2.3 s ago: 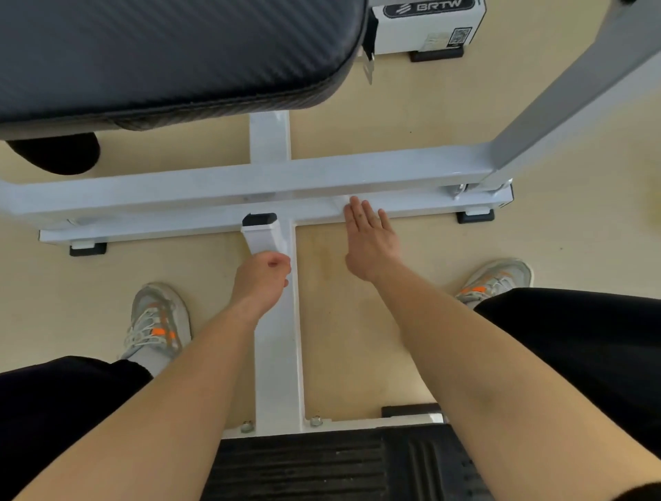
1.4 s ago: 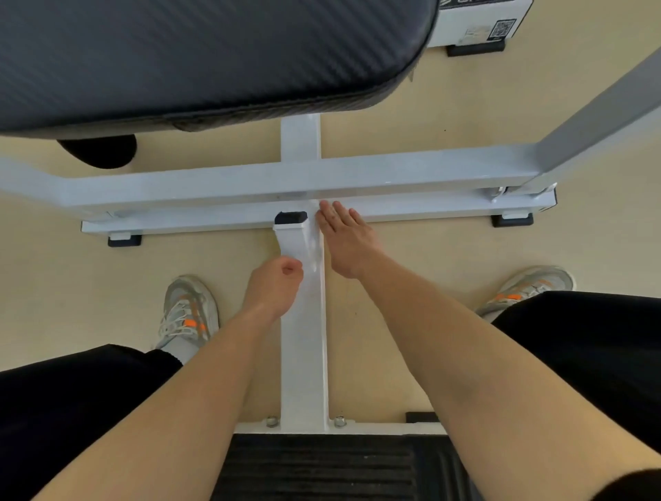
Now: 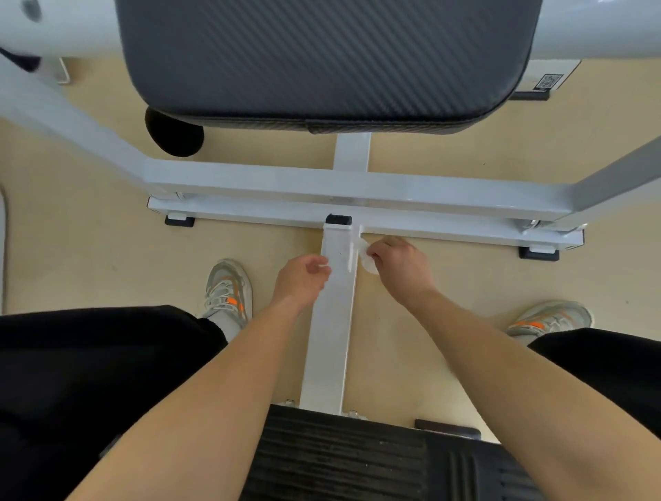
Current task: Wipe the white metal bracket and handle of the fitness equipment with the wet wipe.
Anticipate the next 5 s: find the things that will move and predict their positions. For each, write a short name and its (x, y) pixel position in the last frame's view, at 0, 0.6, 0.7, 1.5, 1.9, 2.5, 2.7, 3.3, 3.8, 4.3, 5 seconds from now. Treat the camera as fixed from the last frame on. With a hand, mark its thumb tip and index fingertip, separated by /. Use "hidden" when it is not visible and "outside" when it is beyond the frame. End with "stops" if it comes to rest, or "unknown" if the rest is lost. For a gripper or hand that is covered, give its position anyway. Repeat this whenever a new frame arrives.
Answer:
white wet wipe: (368, 258) (306, 244) (314, 237) (310, 223) (309, 217) (309, 214) (299, 225) (288, 226) (247, 228) (207, 230) (225, 228)
left hand: (327, 268)/(330, 261) (292, 246)/(299, 238) (300, 240)/(310, 235) (310, 235)/(325, 211) (292, 235)/(299, 215) (321, 220)/(319, 211) (311, 240)/(326, 216) (301, 240)/(316, 212) (223, 235)/(219, 204) (231, 231)/(229, 202) (213, 235)/(216, 218)
right hand: (384, 255)/(373, 252) (337, 247)/(329, 238) (353, 245)/(346, 239) (384, 254)/(376, 253) (393, 254)/(383, 255) (394, 255)/(386, 257) (394, 255)/(386, 255) (345, 235)/(337, 235) (266, 241)/(263, 244) (266, 237)/(262, 242) (252, 241)/(248, 241)

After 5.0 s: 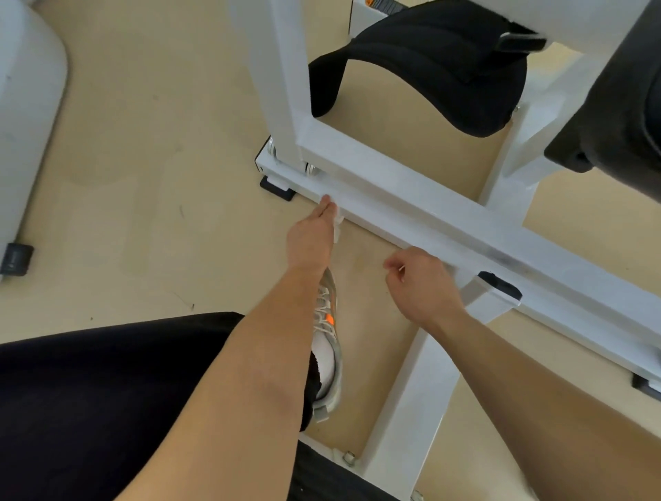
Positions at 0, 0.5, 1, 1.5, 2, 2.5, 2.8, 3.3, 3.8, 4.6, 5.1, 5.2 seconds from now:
white wet wipe: (338, 223) (305, 203) (304, 202) (327, 216) (390, 243) (437, 264) (455, 277) (441, 311) (536, 370) (510, 302) stops
left hand: (322, 227)/(331, 208) (270, 181)/(269, 173) (283, 181)/(287, 166) (304, 202)/(311, 192) (384, 248)/(395, 247) (436, 275)/(439, 273) (439, 281)/(451, 292) (442, 309)/(446, 308) (529, 375)/(528, 361) (457, 302)/(465, 308) (442, 305)/(451, 308) (440, 307)/(446, 309)
right hand: (396, 268)/(384, 263) (396, 258)/(385, 255) (393, 258)/(381, 257) (410, 258)/(395, 258) (457, 268)/(441, 275) (503, 307)/(482, 304) (541, 330)/(520, 326) (554, 354)/(530, 345) (540, 384)/(533, 361) (490, 320)/(490, 303) (516, 301)/(514, 305) (505, 309)/(520, 312)

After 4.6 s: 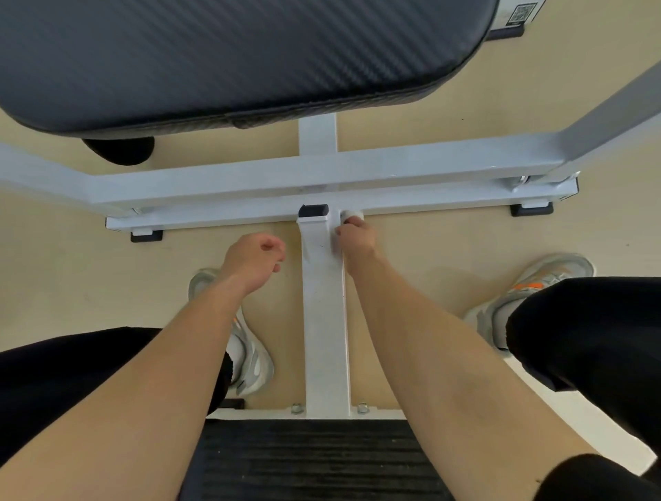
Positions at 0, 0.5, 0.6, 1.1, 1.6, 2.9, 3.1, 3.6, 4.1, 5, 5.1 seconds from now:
white wet wipe: (350, 216) (345, 217) (345, 218) (351, 217) (353, 211) (351, 214) (352, 213) (392, 215) (389, 223) (370, 209) (370, 209)
left hand: (280, 247)/(287, 248) (273, 256)/(281, 254) (273, 258)/(281, 256) (273, 260)/(280, 259) (266, 261)/(273, 263) (269, 255)/(278, 261) (282, 250)/(290, 259) (389, 227)/(381, 207) (380, 224)/(372, 220) (362, 222)/(368, 214) (365, 218)/(365, 214)
right hand: (344, 240)/(335, 226) (342, 214)/(347, 217) (347, 224)/(352, 221) (347, 227)/(340, 223) (349, 213)/(351, 222) (360, 216)/(357, 228) (360, 213)/(356, 227) (401, 221)/(403, 223) (399, 225)/(395, 224) (376, 227)/(364, 216) (382, 225)/(374, 215)

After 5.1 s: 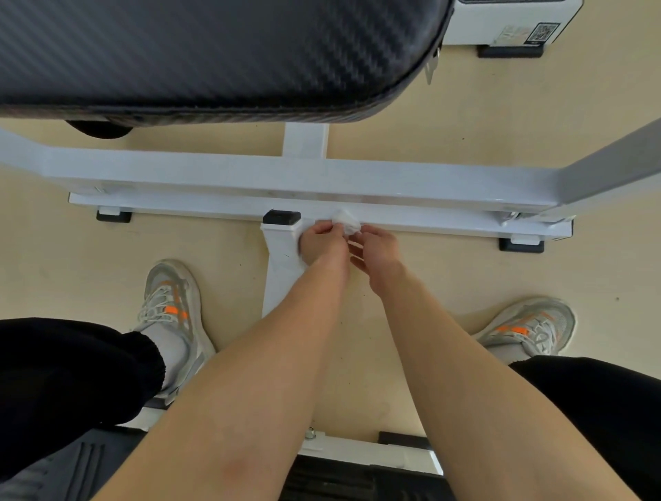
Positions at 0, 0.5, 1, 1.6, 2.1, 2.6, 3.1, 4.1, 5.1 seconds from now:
white wet wipe: (347, 222) (342, 222) (371, 234) (413, 238) (502, 237) (510, 240) (449, 243) (442, 265) hidden
left hand: (341, 231)/(341, 226) (336, 228)/(340, 225) (365, 246)/(381, 233) (404, 253)/(413, 229) (487, 261)/(501, 231) (452, 249)/(458, 236) (409, 246)/(414, 243) (396, 278)/(394, 251) unknown
right hand: (357, 242)/(350, 229) (355, 250)/(345, 232) (385, 252)/(375, 233) (426, 257)/(416, 235) (504, 260)/(500, 236) (519, 247)/(515, 242) (466, 242)/(473, 237) (460, 267)/(455, 240) unknown

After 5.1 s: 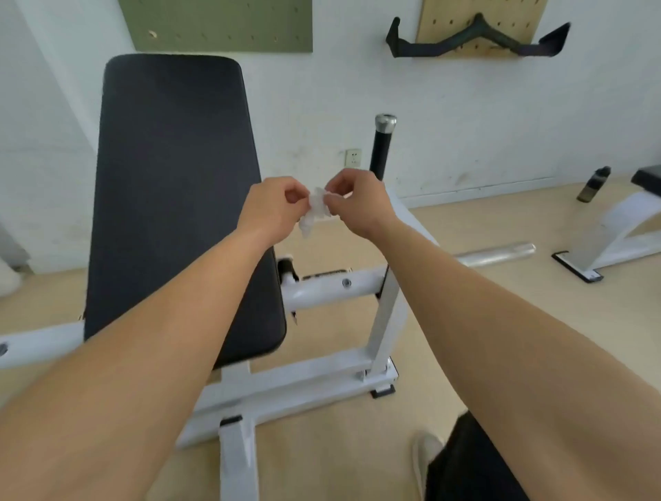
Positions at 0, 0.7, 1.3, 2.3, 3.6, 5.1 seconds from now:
white wet wipe: (315, 208) outside outside (483, 22) (352, 181) (299, 280)
left hand: (311, 199)/(312, 200) outside outside outside/(453, 5) (362, 181)/(350, 191) (300, 284)/(304, 285)
right hand: (329, 196)/(329, 196) outside outside (480, 11)/(469, 23) (348, 179)/(345, 181) (299, 275)/(299, 275)

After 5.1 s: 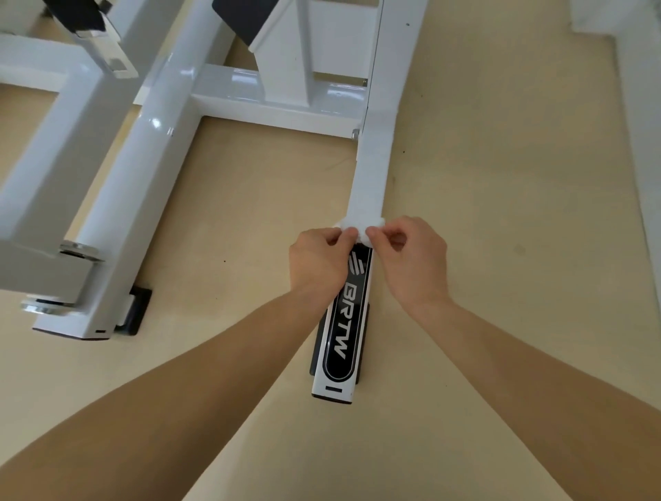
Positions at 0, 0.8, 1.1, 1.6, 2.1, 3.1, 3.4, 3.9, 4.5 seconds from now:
white wet wipe: (360, 227) (375, 134) (378, 122) (362, 223) (341, 337) (340, 342) (340, 349) (197, 345) outside
left hand: (350, 227)/(353, 243) (371, 126)/(352, 146) (375, 114)/(355, 132) (357, 224)/(343, 241) (333, 345)/(340, 355) (330, 337)/(332, 351) (326, 346)/(335, 351) (188, 332)/(212, 333) outside
right hand: (373, 228)/(376, 230) (381, 125)/(392, 144) (380, 114)/(390, 138) (362, 220)/(372, 232) (349, 339)/(351, 356) (349, 340)/(349, 351) (351, 352)/(353, 360) (192, 321)/(172, 335) outside

